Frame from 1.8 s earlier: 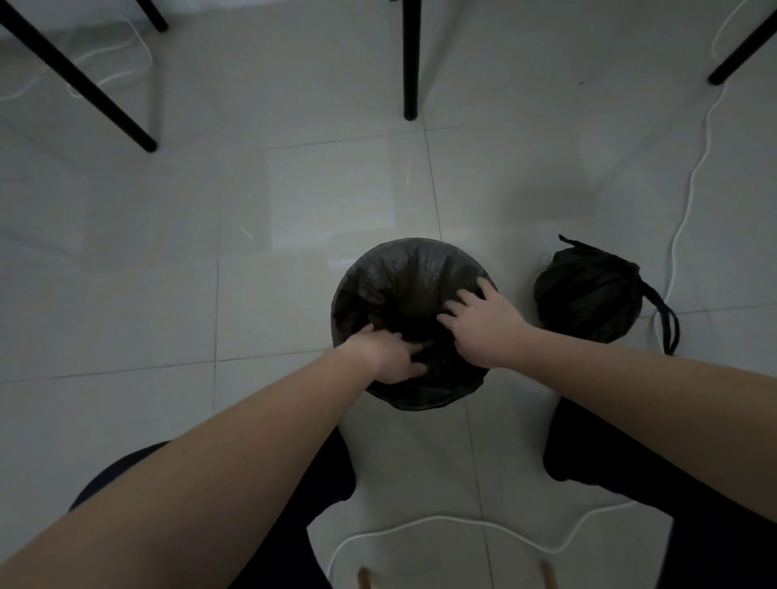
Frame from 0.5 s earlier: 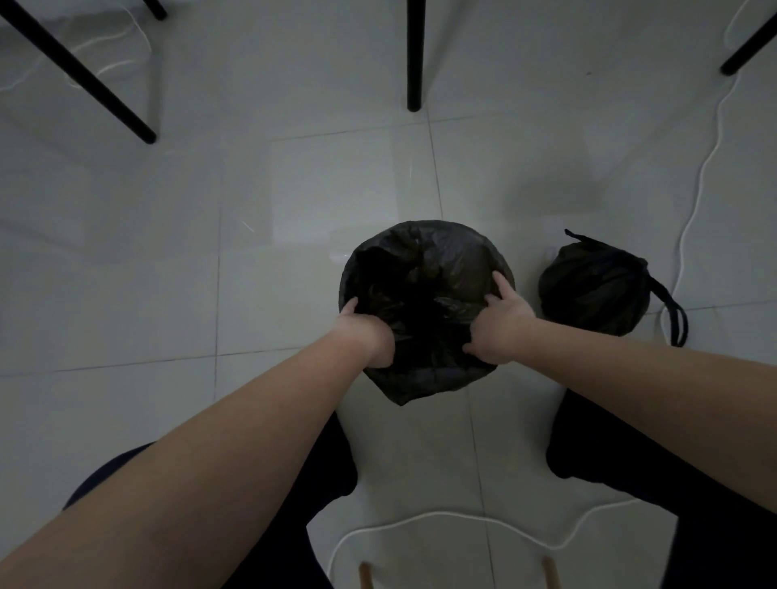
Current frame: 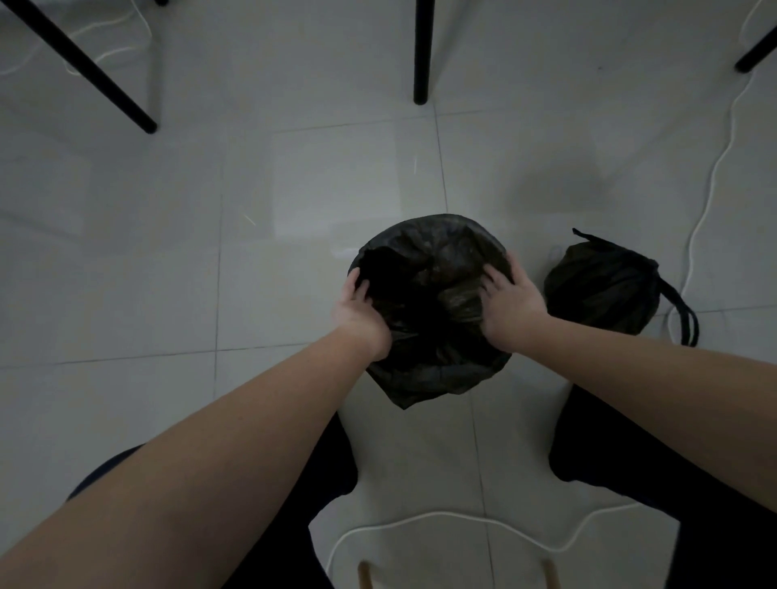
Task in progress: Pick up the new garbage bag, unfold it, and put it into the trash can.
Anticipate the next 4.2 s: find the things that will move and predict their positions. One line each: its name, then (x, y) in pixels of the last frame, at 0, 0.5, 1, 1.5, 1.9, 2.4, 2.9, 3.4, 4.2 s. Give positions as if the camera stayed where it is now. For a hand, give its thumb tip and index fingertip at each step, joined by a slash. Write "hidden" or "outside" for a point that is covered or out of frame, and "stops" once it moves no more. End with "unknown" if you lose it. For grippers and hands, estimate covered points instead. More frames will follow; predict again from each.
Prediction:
black bin liner: (430, 307) (432, 306) (440, 310) (441, 305) (439, 308) (442, 325) stops
round trash can: (430, 310) (432, 307) (440, 310) (441, 307) (439, 310) (442, 328) stops
left hand: (380, 340)/(380, 301) (407, 314)/(406, 284) (382, 325)/(387, 283) (429, 340)/(421, 317) (404, 349)/(406, 314) (413, 328)/(412, 308) (421, 340)/(423, 315) (423, 359)/(411, 320) (367, 260)/(375, 254)
right hand: (477, 314)/(477, 280) (460, 318)/(446, 288) (475, 325)/(484, 288) (456, 335)/(451, 311) (473, 338)/(471, 323) (465, 331)/(468, 333) (476, 332)/(477, 322) (465, 341)/(467, 335) (515, 258)/(509, 267)

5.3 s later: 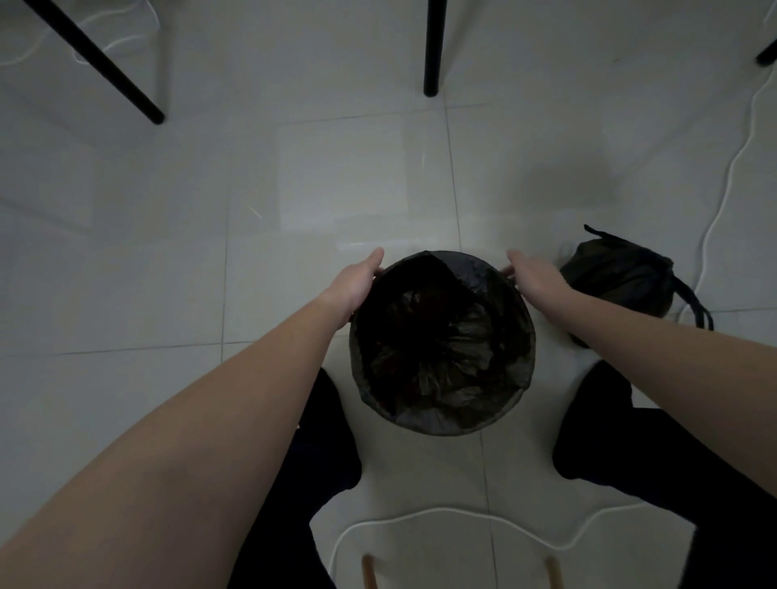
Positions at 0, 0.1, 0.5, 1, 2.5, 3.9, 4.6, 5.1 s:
black bin liner: (442, 341) (443, 342) (444, 365) (445, 374) (447, 324) (450, 330) (452, 360) (449, 320)
round trash can: (442, 344) (443, 345) (444, 368) (445, 377) (447, 327) (450, 333) (452, 363) (449, 321)
left hand: (381, 248)/(396, 280) (375, 241)/(394, 271) (401, 253)/(408, 295) (358, 345)/(359, 344) (375, 272)/(374, 277) (401, 227)/(411, 266) (383, 327)/(372, 361) (376, 266)/(396, 291)
right hand: (514, 249)/(497, 280) (512, 235)/(490, 270) (483, 248)/(464, 290) (516, 332)/(509, 325) (516, 276)/(524, 282) (493, 229)/(475, 255) (527, 287)/(516, 318) (524, 277)/(501, 309)

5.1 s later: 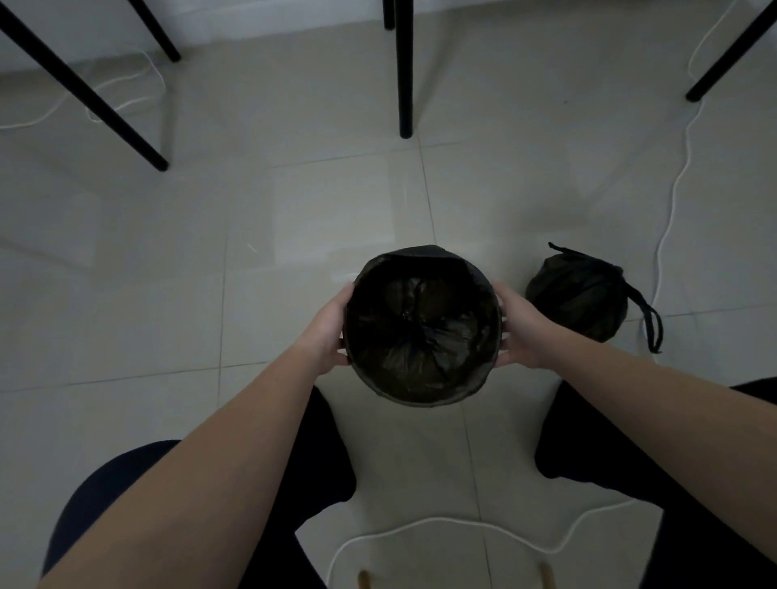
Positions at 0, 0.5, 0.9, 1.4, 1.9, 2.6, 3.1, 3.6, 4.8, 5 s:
black bin liner: (422, 325) (423, 323) (422, 321) (423, 323) (422, 325) (421, 295) (417, 280) (417, 273) (408, 290) (407, 289)
round trash can: (422, 327) (423, 323) (422, 321) (423, 323) (422, 325) (421, 295) (417, 280) (417, 273) (408, 290) (407, 289)
left hand: (356, 281)/(375, 303) (336, 277)/(358, 300) (343, 276)/(365, 306) (346, 289)/(367, 326) (359, 286)/(376, 312) (347, 295)/(348, 298) (343, 299)/(342, 294) (347, 296)/(343, 282) (326, 304)/(329, 296) (326, 303)/(330, 295)
right hand: (484, 284)/(468, 315) (491, 263)/(476, 300) (489, 261)/(460, 292) (488, 254)/(464, 280) (491, 253)/(482, 279) (486, 280)/(490, 278) (488, 255)/(486, 249) (492, 289)/(495, 296) (486, 286)/(487, 281) (486, 286)/(487, 281)

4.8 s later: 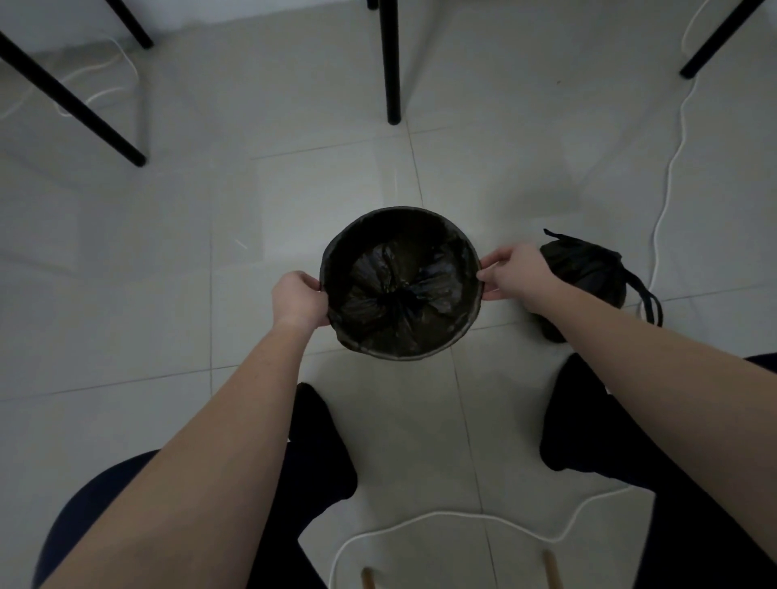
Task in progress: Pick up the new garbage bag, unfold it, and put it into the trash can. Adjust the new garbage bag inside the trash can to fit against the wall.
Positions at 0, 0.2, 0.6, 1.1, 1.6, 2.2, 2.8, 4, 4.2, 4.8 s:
black bin liner: (402, 284) (401, 283) (403, 308) stops
round trash can: (402, 284) (401, 283) (402, 311) stops
knotted full black garbage bag: (584, 277) (584, 277) (584, 277) (584, 277) (584, 277) (589, 290) (610, 267) (423, 306) (408, 305) (396, 237)
left hand: (316, 303)/(319, 294) (316, 301)/(320, 293) (349, 271)/(346, 258) (523, 263)/(526, 254) (572, 251)/(578, 239) (586, 264)/(595, 258) (599, 252)/(602, 249) (399, 262)/(399, 254) (377, 257)/(381, 247) (386, 214)/(389, 198)
right hand: (482, 278)/(484, 273) (483, 277)/(483, 272) (535, 273)/(542, 267) (646, 273)/(652, 260) (628, 256)/(644, 242) (605, 277)/(614, 266) (634, 261)/(625, 248) (466, 240)/(454, 217) (446, 244)/(438, 223) (415, 212)/(406, 199)

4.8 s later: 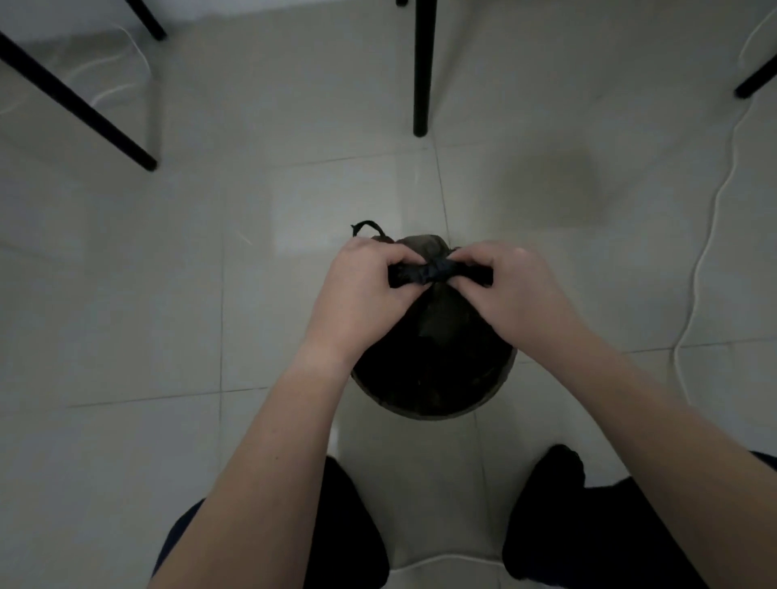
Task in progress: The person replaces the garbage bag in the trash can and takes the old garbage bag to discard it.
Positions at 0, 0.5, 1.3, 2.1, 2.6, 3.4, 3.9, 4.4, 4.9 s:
knotted full black garbage bag: (433, 310) (446, 228) hidden hidden hidden hidden hidden hidden hidden
left hand: (423, 281)/(427, 262) (445, 156)/(417, 125) unknown
right hand: (455, 280)/(445, 264) (501, 145)/(467, 106) unknown

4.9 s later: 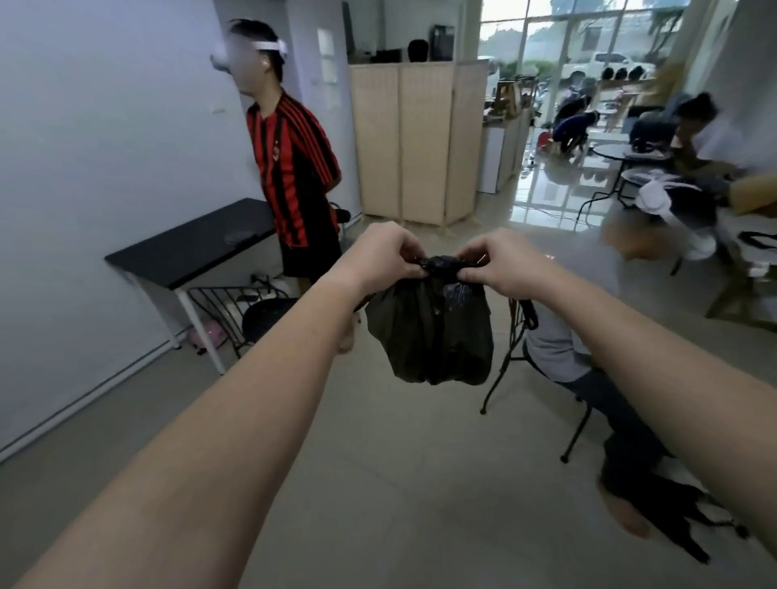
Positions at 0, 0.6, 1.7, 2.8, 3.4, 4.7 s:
knotted full black garbage bag: (432, 325) (262, 274) (74, 256) outside outside outside
left hand: (423, 273)/(423, 267) (244, 237)/(243, 231) (46, 234)/(45, 230) outside outside outside
right hand: (461, 276)/(451, 267) (274, 232)/(265, 226) (67, 228)/(65, 222) outside outside outside

